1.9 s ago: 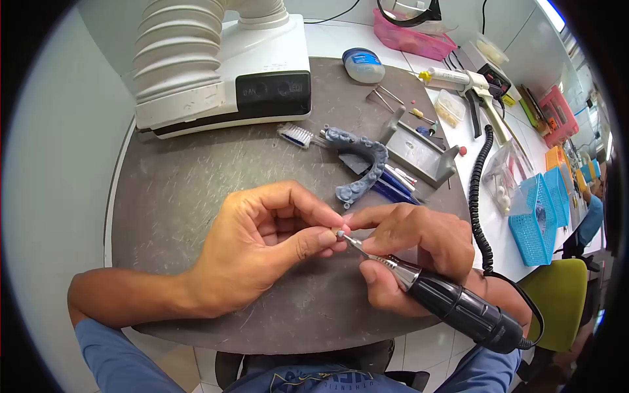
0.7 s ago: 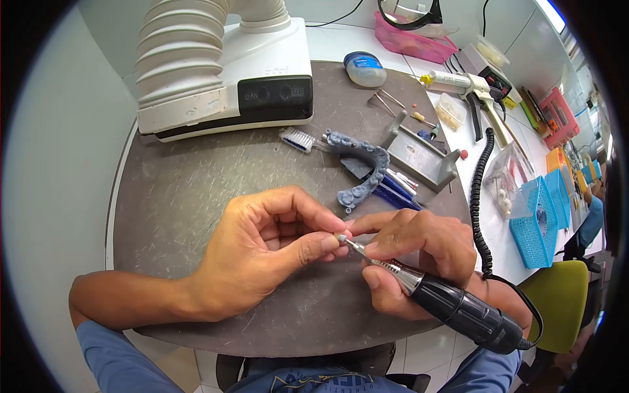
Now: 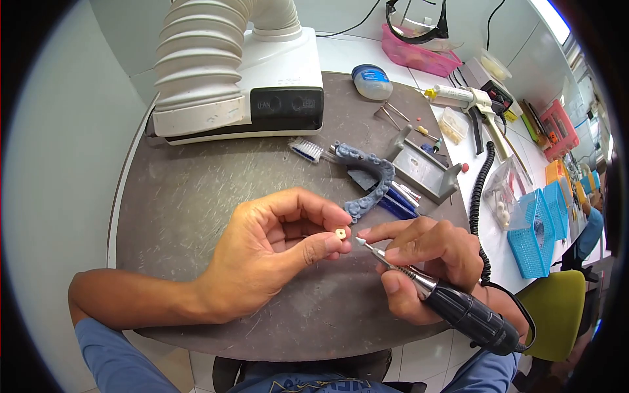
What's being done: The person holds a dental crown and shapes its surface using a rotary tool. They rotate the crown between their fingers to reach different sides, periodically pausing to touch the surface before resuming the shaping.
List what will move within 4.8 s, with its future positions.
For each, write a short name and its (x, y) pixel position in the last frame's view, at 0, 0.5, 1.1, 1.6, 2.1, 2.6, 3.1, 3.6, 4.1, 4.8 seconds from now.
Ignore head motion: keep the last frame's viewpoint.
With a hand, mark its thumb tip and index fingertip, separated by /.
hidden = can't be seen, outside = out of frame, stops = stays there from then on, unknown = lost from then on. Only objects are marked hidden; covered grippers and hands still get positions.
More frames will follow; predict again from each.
small ivory dental crown: (340, 234) (341, 237) (345, 239) (348, 243) stops
left hand: (339, 242)/(341, 222) (337, 244)/(338, 228) (338, 242)/(341, 230) (343, 246)/(343, 233) (342, 248)/(343, 235) (341, 249)/(343, 236) (338, 244)/(342, 232) (340, 245)/(343, 234) stops
right hand: (385, 270)/(392, 254) (382, 273)/(390, 257) (373, 275)/(386, 258) (375, 271)/(387, 252) (372, 276)/(389, 257) (372, 274)/(389, 255) (382, 271)/(397, 258) (371, 276)/(388, 255) (370, 278)/(387, 257) (381, 274)/(394, 256)

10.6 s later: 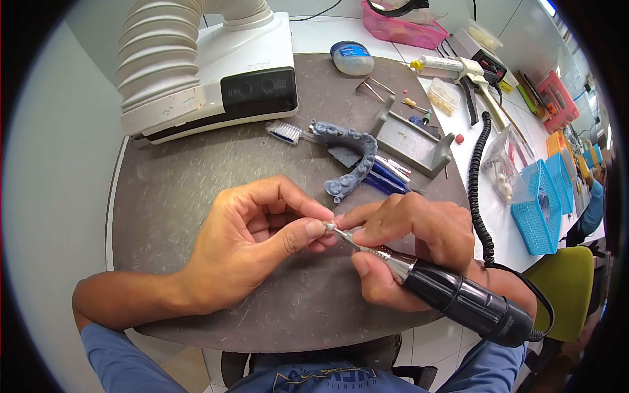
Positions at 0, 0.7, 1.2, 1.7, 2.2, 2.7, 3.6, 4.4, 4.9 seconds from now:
small ivory dental crown: (327, 226) (308, 201) (306, 200) (310, 207) (310, 207) (314, 211) (318, 217) stops
black and silver rotary handpiece: (433, 285) (448, 266) (438, 259) (420, 264) (418, 276) (405, 294) (412, 284) stops
left hand: (320, 227)/(321, 217) (299, 202)/(320, 186) (298, 199)/(314, 190) (304, 211)/(308, 197) (303, 214)/(307, 199) (306, 216)/(316, 204) (310, 226)/(316, 210) stops
right hand: (359, 257)/(371, 238) (387, 240)/(390, 218) (361, 233)/(375, 204) (351, 240)/(362, 213) (351, 252)/(360, 224) (336, 264)/(346, 250) (348, 252)/(358, 230) (344, 252)/(354, 230) (343, 250)/(353, 227)

